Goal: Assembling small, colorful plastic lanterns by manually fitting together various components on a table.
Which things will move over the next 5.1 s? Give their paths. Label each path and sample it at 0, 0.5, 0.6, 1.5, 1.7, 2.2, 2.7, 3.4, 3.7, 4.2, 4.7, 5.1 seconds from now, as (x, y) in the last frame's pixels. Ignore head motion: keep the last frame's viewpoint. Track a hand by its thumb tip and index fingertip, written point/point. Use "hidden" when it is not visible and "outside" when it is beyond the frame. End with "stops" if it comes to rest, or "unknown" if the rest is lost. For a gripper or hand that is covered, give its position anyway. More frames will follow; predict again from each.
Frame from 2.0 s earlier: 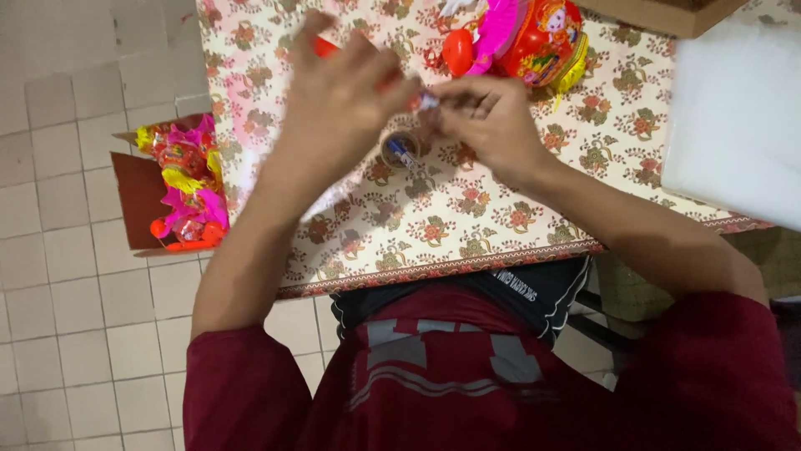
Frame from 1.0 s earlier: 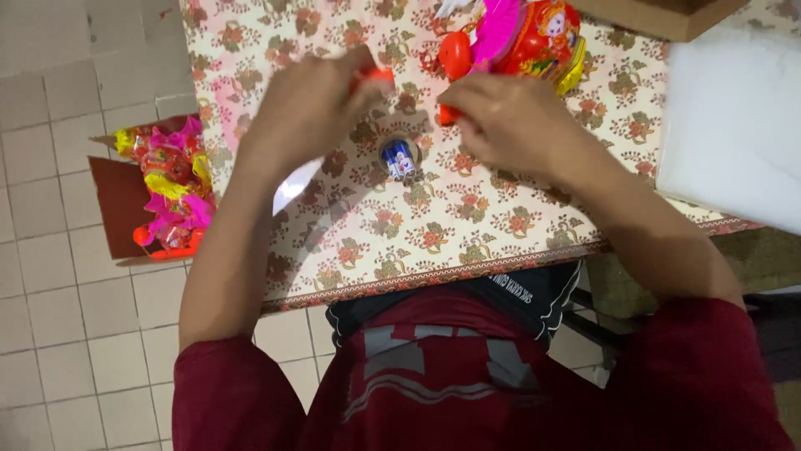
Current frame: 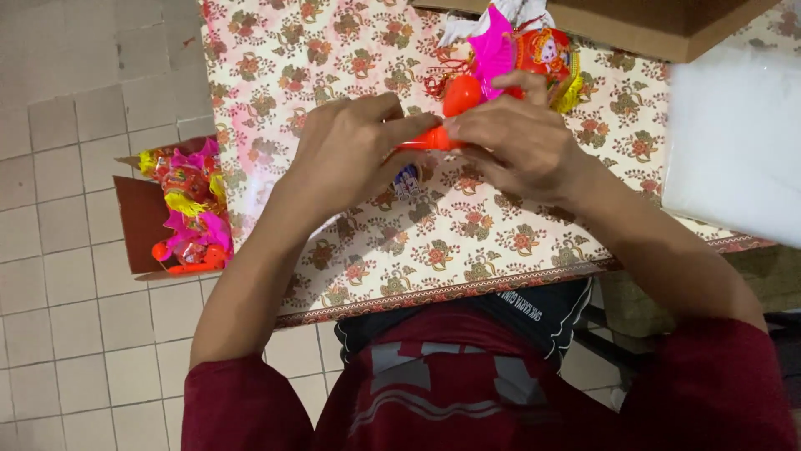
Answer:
red lantern with pink roof: (531, 56) (531, 56) (531, 56) (531, 56) (531, 56) (531, 56) (524, 69) (518, 61) (484, 63) (330, 20) (362, 38) (403, 64)
orange lantern handle: (423, 139) (431, 140) (421, 157) (431, 121) (437, 119) (444, 128) (382, 60) (384, 79) (396, 98) (281, 48) (314, 66) (341, 77)
crumpled white cloth: (513, 18) (513, 18) (513, 18) (513, 18) (513, 18) (513, 18) (513, 18) (513, 18) (513, 18) (500, 36) (462, 91) (489, 76)
left hand: (428, 153)/(432, 128) (427, 141)/(424, 132) (425, 140)/(413, 161) (438, 136)/(416, 103) (427, 122)/(426, 110) (436, 126)/(434, 118) (386, 74)/(381, 45) (380, 67)/(377, 50) (429, 96)/(410, 67) (279, 14)/(307, 8) (323, 28)/(337, 17) (367, 55)/(357, 34)
right hand: (449, 145)/(453, 139) (449, 149)/(448, 142) (445, 153)/(442, 155) (473, 127)/(472, 111) (465, 130)/(470, 110) (466, 131)/(469, 116) (524, 73)/(513, 11) (512, 92)/(531, 26) (509, 55)/(484, 47) (470, 64)/outside (475, 77)/(458, 75) (474, 74)/(479, 47)

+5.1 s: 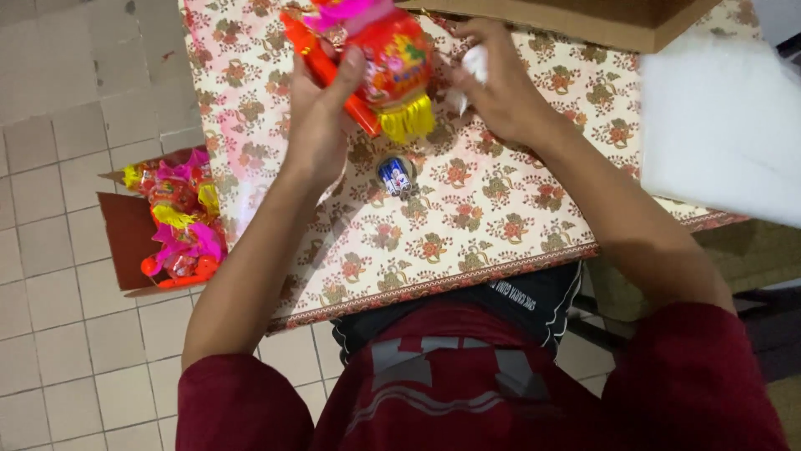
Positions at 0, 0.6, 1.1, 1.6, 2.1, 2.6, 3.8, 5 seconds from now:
red lantern with pink roof: (390, 60) (423, 78) (450, 92) (443, 74) (467, 98) (472, 87) (419, 76) (447, 87)
orange lantern handle: (330, 75) (365, 93) (405, 118) (388, 102) (405, 105) (390, 97) (348, 69) (369, 80)
crumpled white cloth: (473, 68) (534, 34) (548, 53) (556, 58) (566, 33) (573, 12) (511, 74) (525, 48)
left hand: (356, 51)/(343, 34) (400, 80)/(387, 64) (456, 116)/(417, 101) (444, 104)/(397, 78) (453, 120)/(404, 81) (447, 120)/(411, 88) (392, 72)/(367, 63) (414, 107)/(394, 77)
right hand: (458, 69)/(461, 42) (507, 49)/(513, 20) (498, 86)/(524, 53) (504, 87)/(503, 42) (515, 68)/(531, 16) (535, 61)/(498, 44) (482, 82)/(475, 56) (500, 75)/(480, 83)

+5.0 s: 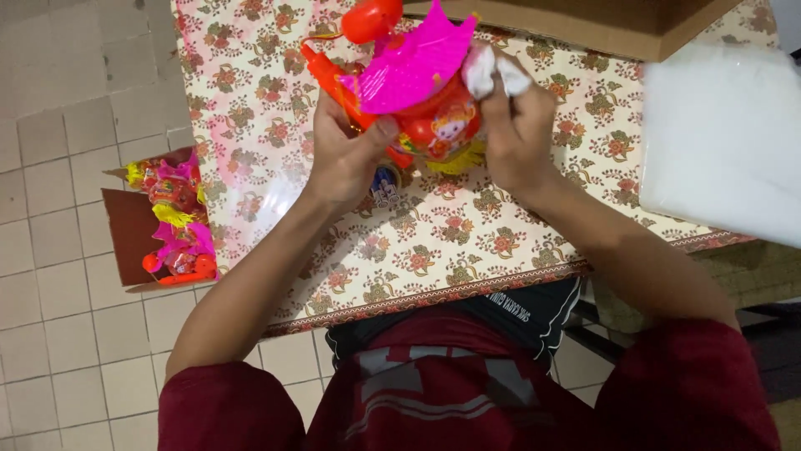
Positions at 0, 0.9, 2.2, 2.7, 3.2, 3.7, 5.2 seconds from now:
red lantern with pink roof: (428, 103) (440, 90) (441, 115) (457, 128) (409, 105) (434, 104) (395, 74)
orange lantern handle: (345, 95) (350, 80) (366, 101) (377, 113) (323, 76) (369, 110) (330, 85)
crumpled white cloth: (494, 73) (507, 54) hidden hidden (483, 94) (503, 63) (458, 75)
left hand: (390, 125)/(375, 90) (403, 113)/(377, 78) (418, 134)/(405, 90) (420, 137)/(400, 119) (377, 102)/(359, 95) (398, 110)/(386, 98) (400, 101)/(353, 56)
right hand: (483, 91)/(466, 96) (498, 75)/(475, 84) (502, 106)/(471, 118) (514, 107)/(486, 98) (464, 95)/(442, 120) (475, 61)/(465, 43) (468, 84)/(477, 70)

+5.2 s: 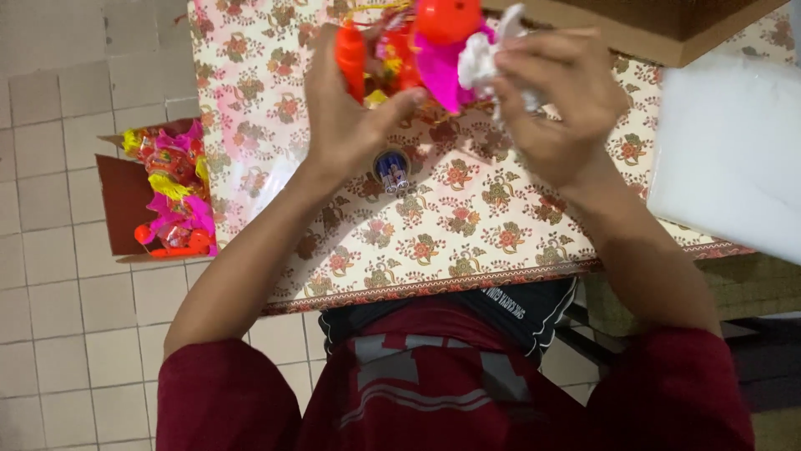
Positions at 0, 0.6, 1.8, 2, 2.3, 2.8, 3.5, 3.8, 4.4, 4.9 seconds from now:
red lantern with pink roof: (419, 56) (426, 55) (440, 89) (441, 88) (438, 74) (433, 73) (424, 58) (435, 58) (433, 63) (451, 93)
orange lantern handle: (352, 63) (342, 52) (390, 159) (391, 160) (393, 121) (362, 73) (349, 71) (351, 65) (338, 58) (366, 82)
crumpled white cloth: (486, 63) (559, 39) (491, 90) (508, 79) (533, 52) (486, 95) (483, 90) (496, 77) (494, 75) (522, 67)
left hand: (422, 86)/(378, 34) (402, 83)/(378, 20) (429, 115)/(414, 111) (433, 114)/(407, 121) (423, 100)/(402, 97) (442, 107)/(388, 36) (434, 91)/(376, 37) (433, 89)/(380, 41) (413, 90)/(372, 28) (428, 115)/(405, 51)
right hand: (495, 72)/(505, 59) (558, 53)/(552, 64) (486, 101)/(503, 99) (506, 72)/(515, 79) (550, 57)/(548, 41) (494, 97)/(494, 99) (487, 95)/(483, 100) (497, 88)/(499, 92) (495, 77)/(490, 83) (521, 68)/(524, 67)

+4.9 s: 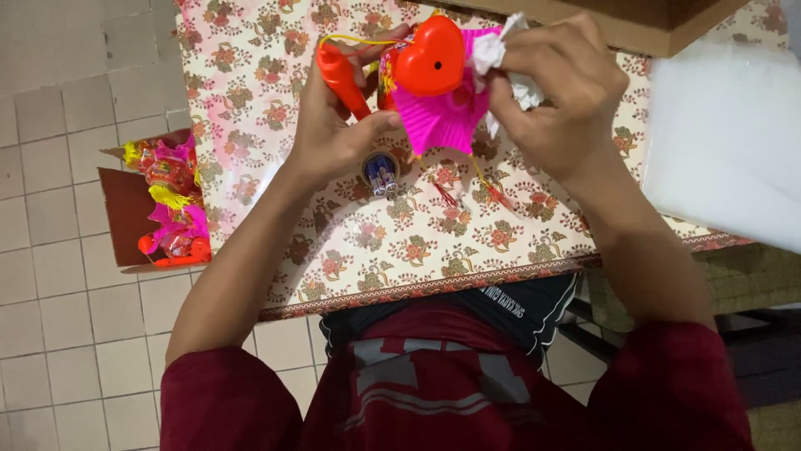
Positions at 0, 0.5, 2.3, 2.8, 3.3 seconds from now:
red lantern with pink roof: (428, 90) (385, 64) (94, 212) (118, 215) (157, 195)
orange lantern handle: (343, 83) (319, 48) hidden hidden (169, 232)
crumpled white cloth: (498, 60) (498, 86) hidden hidden hidden
left hand: (406, 113)/(381, 50) (326, 42)/(341, 30) (111, 207)/(109, 207) (155, 204)/(136, 206) (199, 174)/(149, 196)
right hand: (498, 61)/(500, 61) (488, 69)/(495, 44) (147, 184)/(155, 174) (173, 182)/(176, 170) (169, 166)/(166, 165)

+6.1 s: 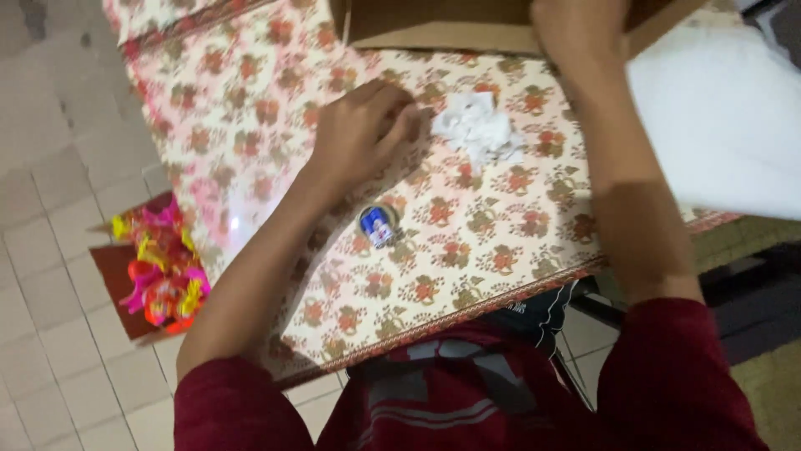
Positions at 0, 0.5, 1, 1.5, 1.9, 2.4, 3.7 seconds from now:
red lantern with pink roof: hidden outside (601, 2) (507, 63) (528, 45) (498, 69) (493, 75)
orange lantern handle: hidden outside outside (387, 77) (393, 81) (369, 119) (420, 135)
left hand: (411, 107)/(408, 109) (421, 106)/(424, 114) (411, 121)/(416, 124) (416, 123)/(389, 44) (384, 88)/(396, 66) (381, 130)/(357, 128) (412, 138)/(405, 120)
right hand: (564, 7)/(562, 2) outside (605, 12)/outside (560, 59)/(554, 30) (578, 33)/(527, 23) (540, 40)/(534, 28) (420, 143)/(436, 115)

